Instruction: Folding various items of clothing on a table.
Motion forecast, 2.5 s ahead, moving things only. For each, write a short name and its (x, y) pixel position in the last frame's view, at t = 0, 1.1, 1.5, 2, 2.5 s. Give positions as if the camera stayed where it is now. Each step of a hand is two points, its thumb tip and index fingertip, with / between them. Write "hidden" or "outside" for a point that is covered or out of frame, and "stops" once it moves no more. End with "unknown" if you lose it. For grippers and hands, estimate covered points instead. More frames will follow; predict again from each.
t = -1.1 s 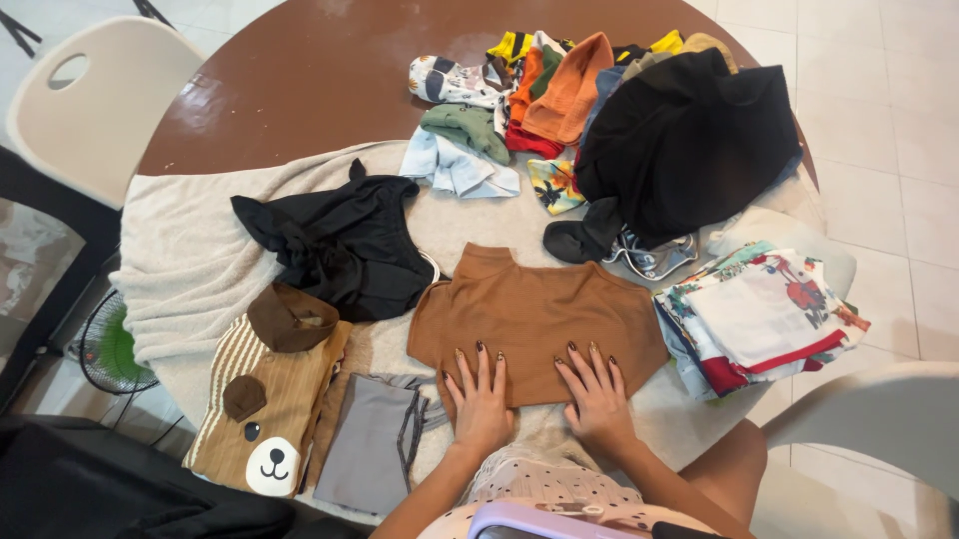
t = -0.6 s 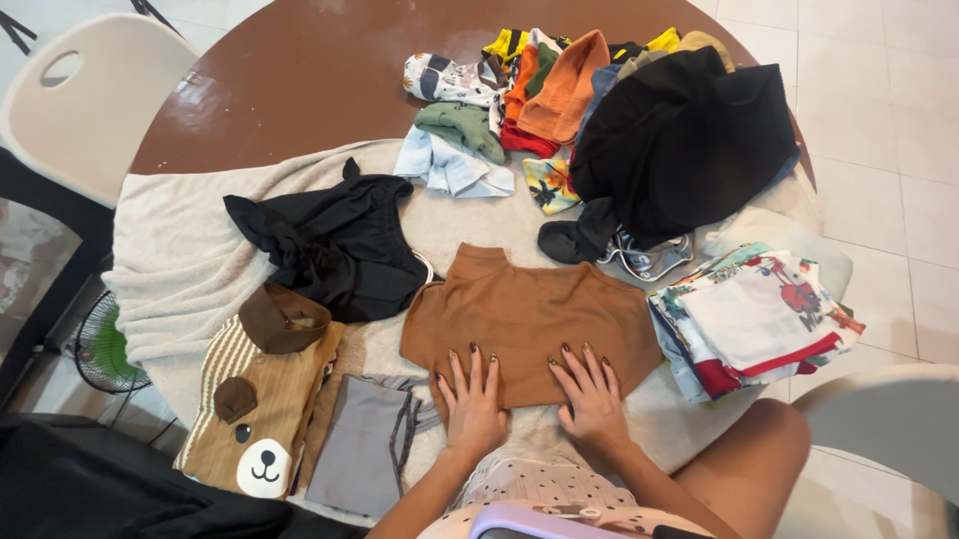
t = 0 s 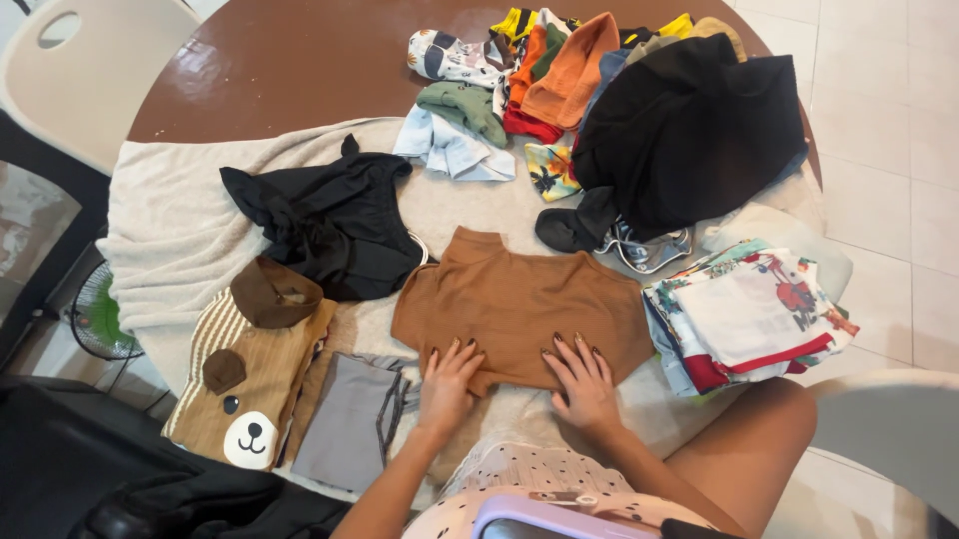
brown garment: (521, 311) (523, 336) (521, 221) (512, 324) (505, 325)
left hand: (478, 384)/(481, 354) (468, 402)/(465, 368) (414, 239)/(420, 215) (458, 401)/(458, 387) (498, 379)/(487, 341)
right hand: (558, 392)/(550, 353) (606, 340)/(604, 341) (637, 195)/(630, 183) (599, 386)/(586, 373) (520, 385)/(513, 342)

